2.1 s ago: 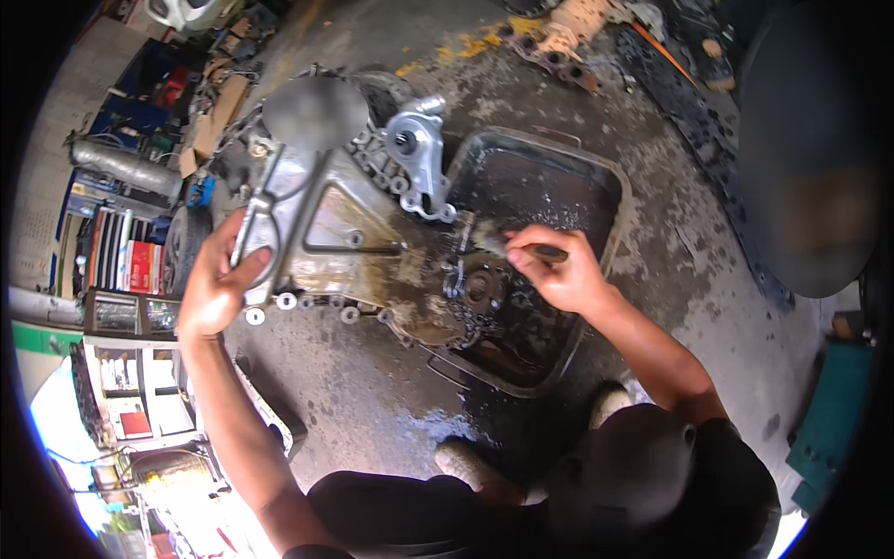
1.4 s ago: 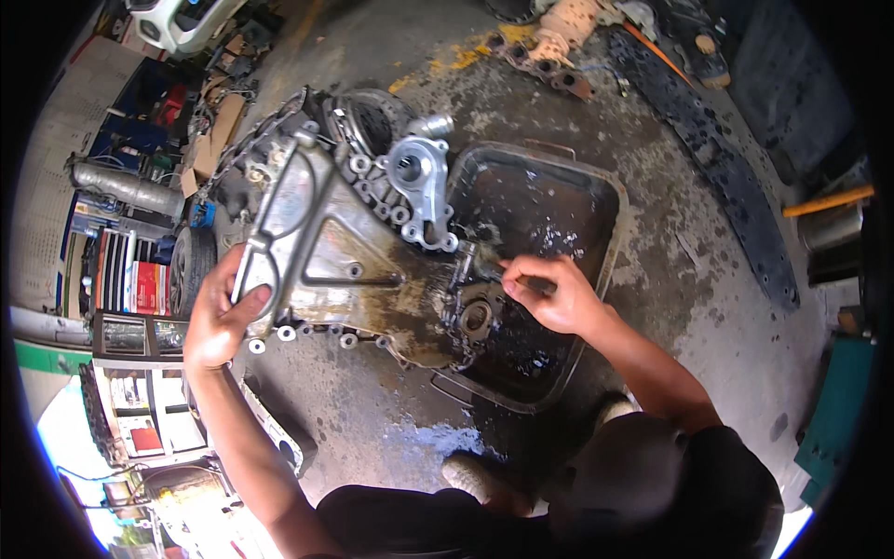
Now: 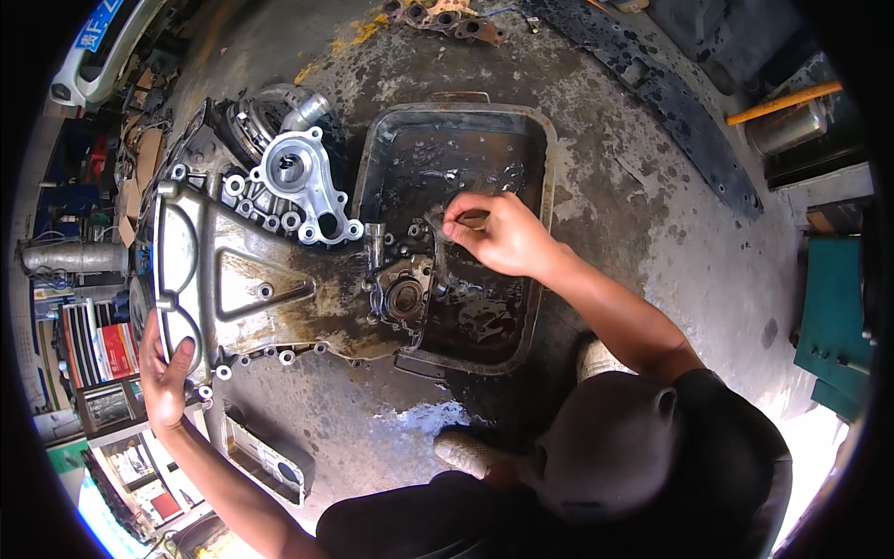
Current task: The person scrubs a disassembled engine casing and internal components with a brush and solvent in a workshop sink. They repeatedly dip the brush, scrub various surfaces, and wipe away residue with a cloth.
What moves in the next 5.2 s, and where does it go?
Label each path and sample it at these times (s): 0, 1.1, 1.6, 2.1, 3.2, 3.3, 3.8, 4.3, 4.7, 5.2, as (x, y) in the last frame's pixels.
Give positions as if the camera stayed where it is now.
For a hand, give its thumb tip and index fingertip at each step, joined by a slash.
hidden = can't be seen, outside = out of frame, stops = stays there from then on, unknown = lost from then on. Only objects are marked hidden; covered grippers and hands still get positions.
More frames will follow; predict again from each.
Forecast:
wooden-handled paintbrush: (454, 221) (389, 266) (453, 214) (359, 269) (424, 195) (423, 228) (475, 185) (450, 223) (476, 180) (441, 161)
left hand: (186, 343)/(160, 307) (184, 331)/(160, 294) (187, 340)/(165, 301) (186, 328)/(164, 289) (184, 337)/(156, 298) (183, 338)/(157, 300) (179, 345)/(148, 312) (180, 349)/(147, 314) (184, 350)/(155, 309) (192, 350)/(169, 312)
right hand: (450, 234)/(454, 227) (408, 282)/(405, 284) (447, 215)/(453, 210) (371, 283)/(376, 279) (426, 210)/(416, 200) (431, 243)/(422, 233) (477, 195)/(469, 190) (442, 241)/(438, 239) (474, 190)/(466, 187) (424, 195)/(428, 189)

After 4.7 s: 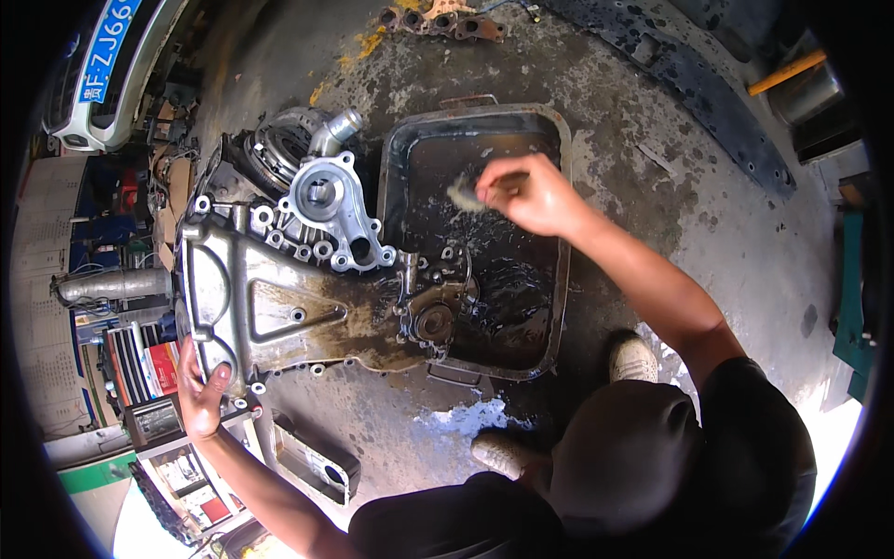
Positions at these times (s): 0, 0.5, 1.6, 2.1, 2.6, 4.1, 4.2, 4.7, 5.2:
aluminum engine timing cover: (298, 314) (308, 314) (306, 301) (309, 302) (308, 299) (293, 310) (291, 313) (302, 308) (305, 309)
wooden-handled paintbrush: (486, 190) (419, 197) (364, 175) (373, 162) (395, 159) (515, 271) stops
flat metal scraper blade: (654, 157) (654, 157) (654, 157) (654, 157) (654, 157) (654, 157) (654, 157) (659, 155) (565, 118)
left hand: (225, 368)/(196, 333) (230, 368)/(208, 336) (230, 357)/(204, 311) (232, 353)/(214, 317) (231, 356)/(206, 309) (215, 359)/(186, 334) (202, 365)/(175, 333) (214, 359)/(186, 329) (229, 361)/(205, 325)
right hand: (491, 197)/(483, 195) (420, 220)/(422, 214) (377, 201)/(372, 196) (373, 171)/(371, 170) (400, 175)/(397, 174) (515, 182)/(514, 173) (593, 136)/(590, 128) (670, 165)/(676, 163) (583, 132)/(580, 128)

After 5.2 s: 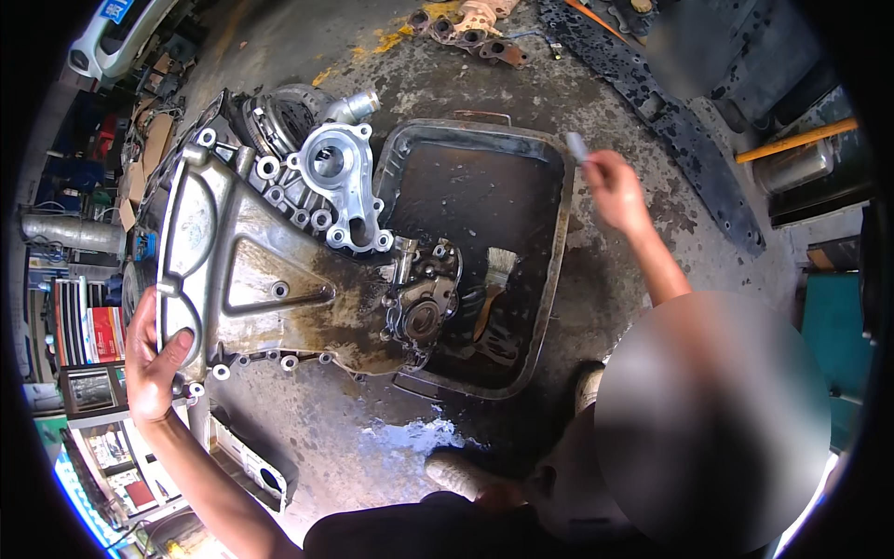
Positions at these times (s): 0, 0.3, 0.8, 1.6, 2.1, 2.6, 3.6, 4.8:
flat metal scraper blade: (578, 150) (546, 141) (421, 120) (379, 99) (372, 97) (379, 91) (369, 104) (391, 121)
right hand: (587, 167)/(584, 164) (499, 211)/(497, 208) (429, 135)/(424, 120) (383, 111)/(388, 110) (373, 99)/(380, 103) (387, 97)/(392, 99) (373, 102)/(370, 105) (386, 117)/(389, 116)

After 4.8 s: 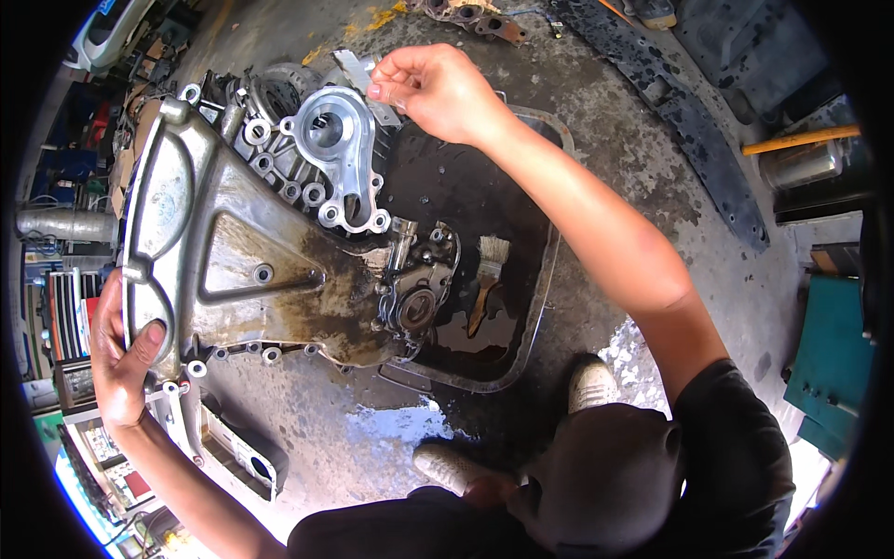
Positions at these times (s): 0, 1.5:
flat metal scraper blade: (365, 85) (358, 140)
right hand: (369, 92)/(373, 91) (373, 143)/(363, 144)

